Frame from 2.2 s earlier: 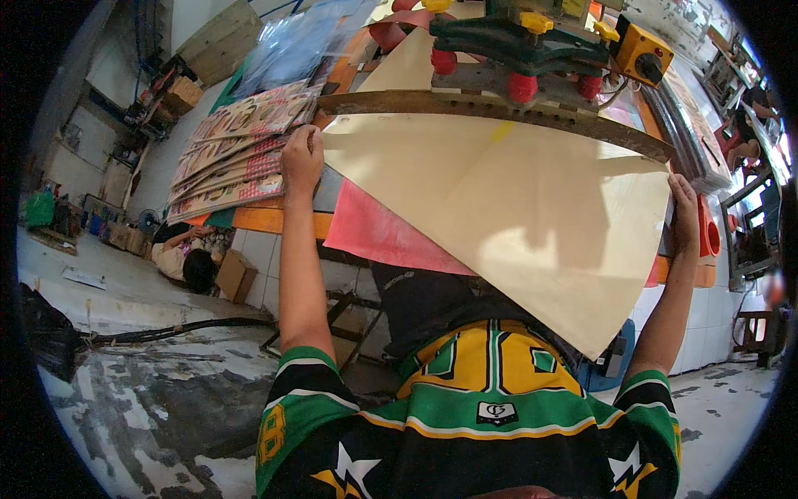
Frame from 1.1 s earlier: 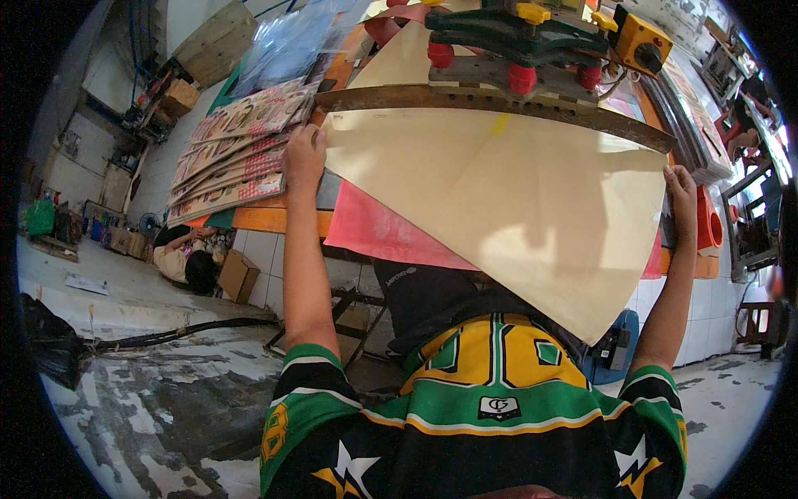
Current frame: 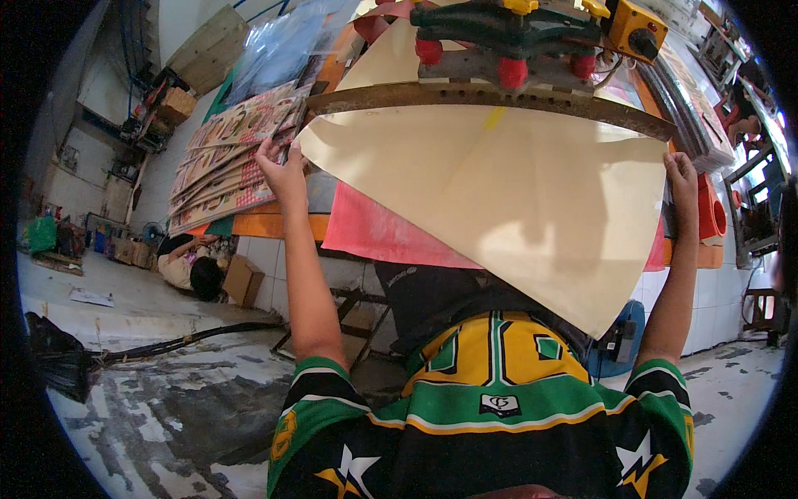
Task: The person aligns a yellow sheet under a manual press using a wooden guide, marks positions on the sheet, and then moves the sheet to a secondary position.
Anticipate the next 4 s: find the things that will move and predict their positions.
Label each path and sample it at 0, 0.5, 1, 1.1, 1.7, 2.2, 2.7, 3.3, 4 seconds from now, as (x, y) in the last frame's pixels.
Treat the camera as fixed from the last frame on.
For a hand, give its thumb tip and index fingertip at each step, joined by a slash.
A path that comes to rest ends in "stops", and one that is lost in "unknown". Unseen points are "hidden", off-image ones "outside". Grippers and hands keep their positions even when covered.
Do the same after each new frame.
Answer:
large pale yellow sheet: (503, 185) (501, 186) (505, 187) (505, 186) (503, 190) (475, 239) (368, 256) (234, 246) (181, 164)
left hand: (292, 140)/(279, 139) (314, 153)/(311, 158) (292, 140)/(300, 135) (303, 153)/(311, 145) (421, 222)/(413, 204) (390, 359)/(346, 342) (290, 405)/(250, 388) (136, 300)/(132, 281) (82, 248)/(79, 232)

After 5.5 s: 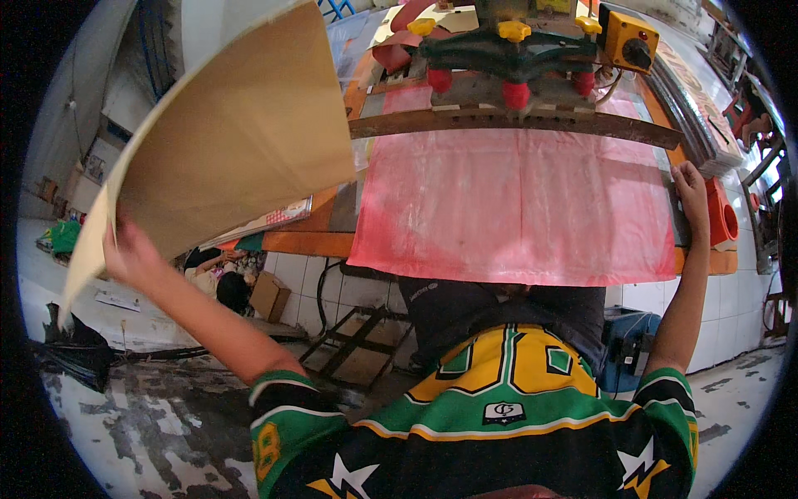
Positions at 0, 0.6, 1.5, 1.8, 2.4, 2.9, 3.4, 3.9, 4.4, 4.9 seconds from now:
large pale yellow sheet: (218, 150) (169, 149) (269, 146) stops
pink translucent plastic sheet: (514, 200) (514, 200) (514, 200) (517, 204) (521, 184) (511, 166) (511, 153) (513, 146) (514, 142) (516, 137)
left hand: (115, 221)/(111, 212) (154, 174)/(155, 170) (371, 263)/(359, 227) (355, 258)/(356, 239) (342, 170)/(340, 183) (366, 148)/(358, 146) (368, 153)/(360, 145) (414, 162)/(422, 148) (440, 162)/(446, 147) (446, 158)/(452, 140)
right hand: (675, 168)/(679, 179) (673, 167)/(677, 178) (667, 181)/(670, 181) (662, 251)/(666, 223) (680, 214)/(681, 210) (650, 162)/(659, 162) (660, 163)/(666, 159) (608, 190)/(603, 172) (610, 169)/(606, 154) (576, 176)/(586, 140)

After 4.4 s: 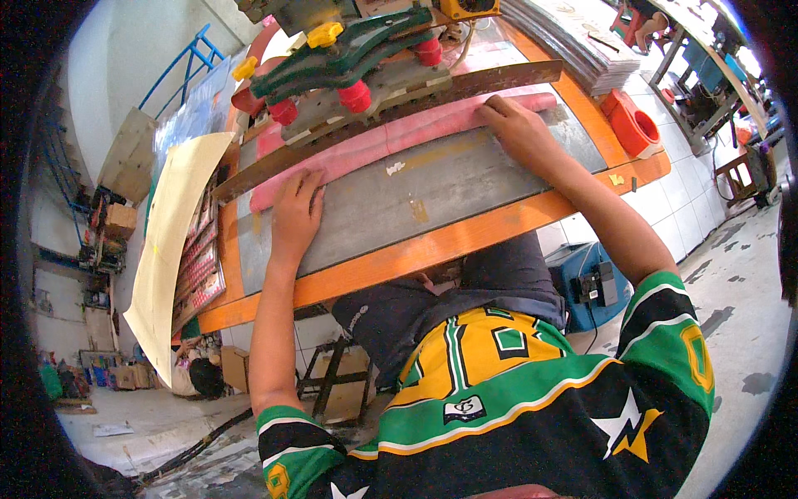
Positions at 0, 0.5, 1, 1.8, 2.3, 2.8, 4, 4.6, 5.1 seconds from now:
pink translucent plastic sheet: (389, 138) (389, 134) (384, 132) (379, 139) (386, 136) (386, 137) (270, 145) stops
left hand: (319, 191)/(319, 173) (324, 185)/(323, 165) (349, 172)/(335, 145) (344, 174)/(325, 150) (343, 152)/(327, 137) (340, 159)/(322, 141) (319, 224)/(305, 207) stops
right hand: (494, 127)/(485, 113) (459, 148)/(459, 108) (438, 150)/(435, 109) (409, 127)/(430, 102) (427, 130)/(448, 103) (428, 127)/(447, 108) (499, 140)/(497, 133) stops

